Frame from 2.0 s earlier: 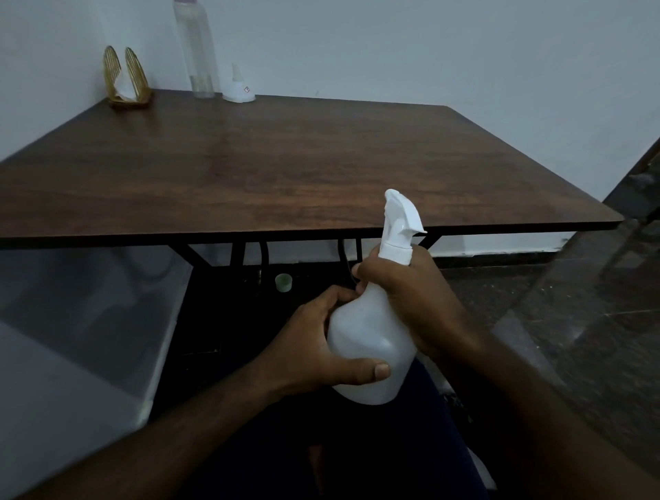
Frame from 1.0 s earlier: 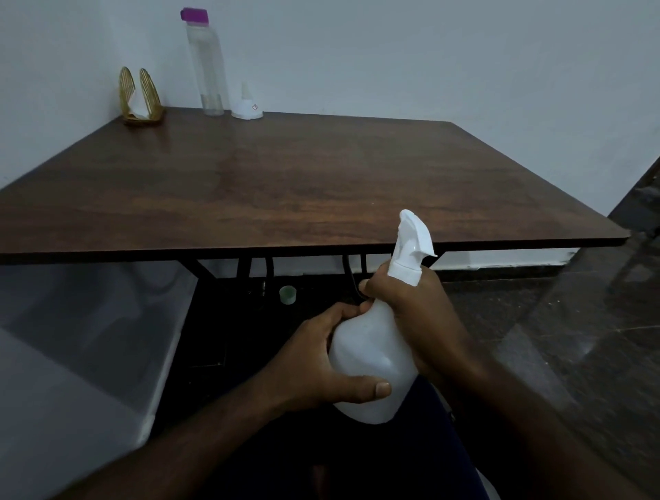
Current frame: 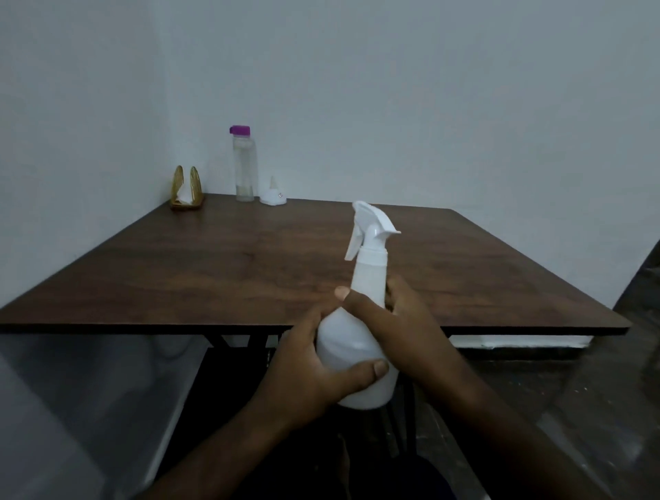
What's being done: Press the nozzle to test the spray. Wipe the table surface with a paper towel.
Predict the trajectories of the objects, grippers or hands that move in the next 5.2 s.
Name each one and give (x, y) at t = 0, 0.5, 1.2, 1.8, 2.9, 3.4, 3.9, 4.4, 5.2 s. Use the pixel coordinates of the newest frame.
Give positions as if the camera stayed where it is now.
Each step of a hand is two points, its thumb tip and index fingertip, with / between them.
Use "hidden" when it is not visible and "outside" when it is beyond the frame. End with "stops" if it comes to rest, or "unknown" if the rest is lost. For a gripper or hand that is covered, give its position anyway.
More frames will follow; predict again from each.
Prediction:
white translucent spray bottle: (364, 312) (329, 230) (297, 228) (315, 163) (314, 163) (306, 164) stops
left hand: (386, 368)/(357, 309) (348, 290)/(313, 225) (314, 284)/(288, 249) (326, 204)/(307, 185) (317, 202)/(305, 193) (314, 203)/(303, 199) (262, 192)/(262, 196) (165, 199)/(165, 194) (170, 200)/(166, 191)
right hand: (338, 288)/(353, 282) (301, 271)/(319, 237) (284, 267)/(303, 243) (299, 194)/(311, 182) (307, 191)/(322, 178) (308, 199)/(332, 175) (285, 203)/(294, 203) (185, 193)/(181, 189) (170, 194)/(170, 191)

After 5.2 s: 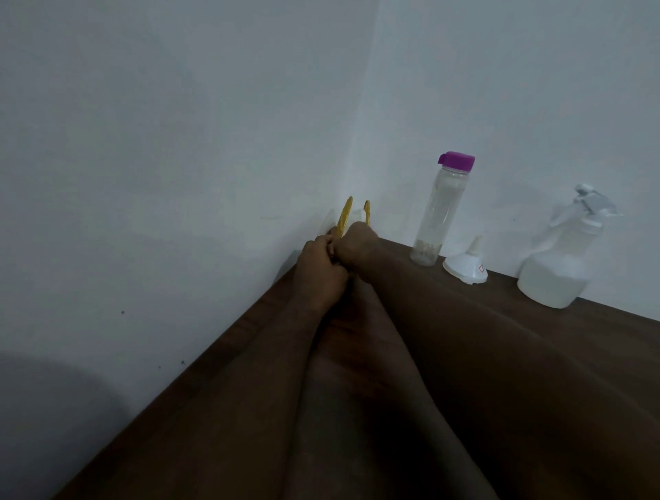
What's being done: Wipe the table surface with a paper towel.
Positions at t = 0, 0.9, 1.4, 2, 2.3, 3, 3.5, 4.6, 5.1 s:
white paper towel: (356, 220) (507, 305) outside outside outside outside outside hidden hidden
left hand: (338, 255)/(335, 238) (532, 307)/(516, 310) outside outside outside outside outside outside outside
right hand: (339, 242)/(343, 242) (570, 261)/(567, 239) outside outside outside outside outside unknown

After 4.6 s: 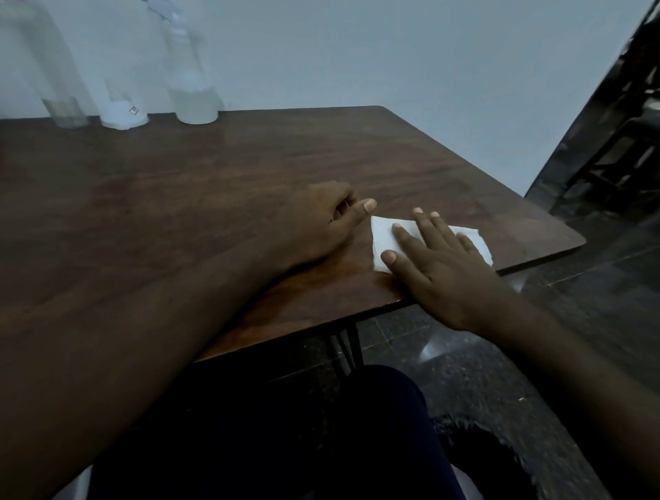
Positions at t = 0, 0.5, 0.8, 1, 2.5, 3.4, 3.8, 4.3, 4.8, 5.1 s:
white paper towel: (429, 247) (417, 245) (369, 243) (405, 202) (171, 262) (184, 178) (170, 169) (143, 178) (173, 147) (173, 142)
left hand: (370, 196)/(350, 212) (360, 184)/(355, 196) (350, 172)/(344, 188) (327, 151)/(326, 183) (91, 115)/(134, 162) (15, 110)/(87, 145) outside/(68, 137) outside/(63, 133) (14, 101)/(70, 129) (20, 99)/(71, 126)
right hand: (390, 254)/(394, 220) (391, 262)/(385, 224) (326, 266)/(329, 223) (362, 201)/(373, 191) (129, 302)/(120, 260) (146, 187)/(148, 170) (125, 191)/(130, 172) (116, 186)/(111, 173) (119, 162)/(148, 150) (115, 151)/(144, 143)

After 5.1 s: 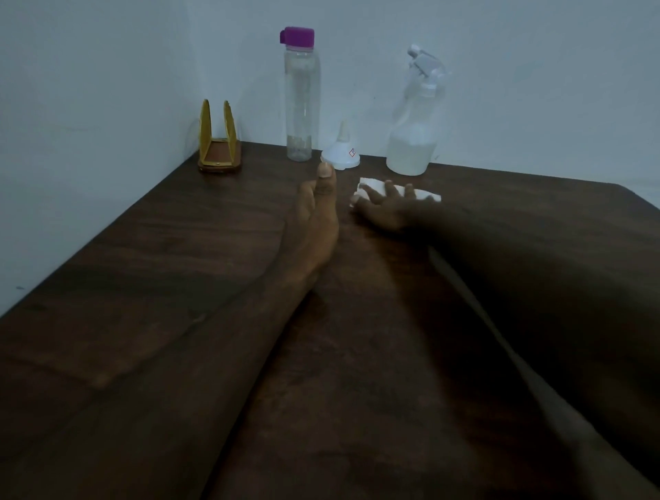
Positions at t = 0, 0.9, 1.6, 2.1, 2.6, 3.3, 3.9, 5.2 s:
white paper towel: (395, 196) (377, 283) (518, 495) outside outside outside (629, 280) (431, 214)
left hand: (325, 158)/(340, 180) (332, 161)/(360, 196) (467, 246)/(444, 283) unknown
right hand: (346, 198)/(361, 188) (350, 302)/(335, 264) outside/(418, 430) unknown

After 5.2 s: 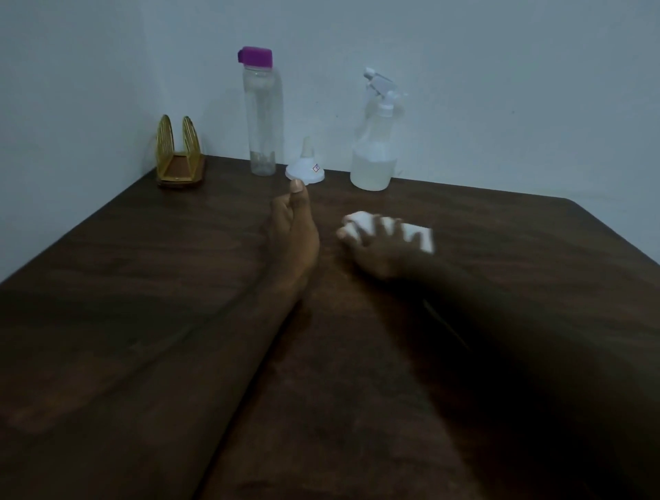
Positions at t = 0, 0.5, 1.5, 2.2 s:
white paper towel: (387, 232) (338, 212) (484, 230) (538, 236)
left hand: (292, 176)/(304, 196) (305, 177)/(310, 188) (428, 198)/(421, 223) (472, 212)/(423, 206)
right hand: (340, 237)/(347, 220) (302, 229)/(304, 201) (441, 225)/(444, 220) (493, 225)/(492, 221)

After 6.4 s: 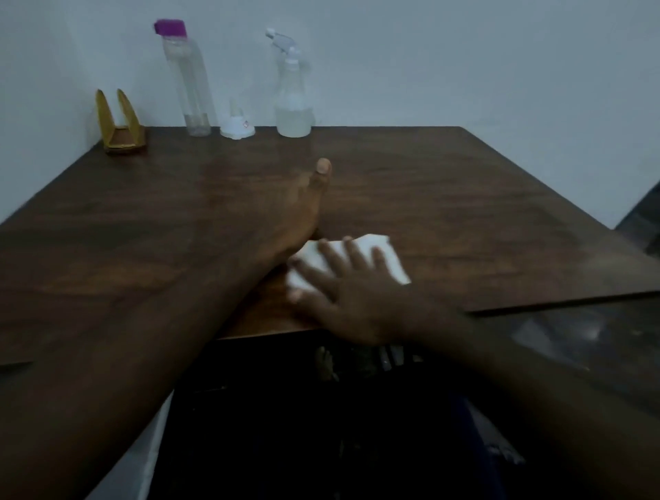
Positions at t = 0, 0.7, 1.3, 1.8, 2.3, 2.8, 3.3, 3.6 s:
white paper towel: hidden (558, 243) (502, 201) (358, 167) (456, 182) (362, 143) (413, 189) (540, 245)

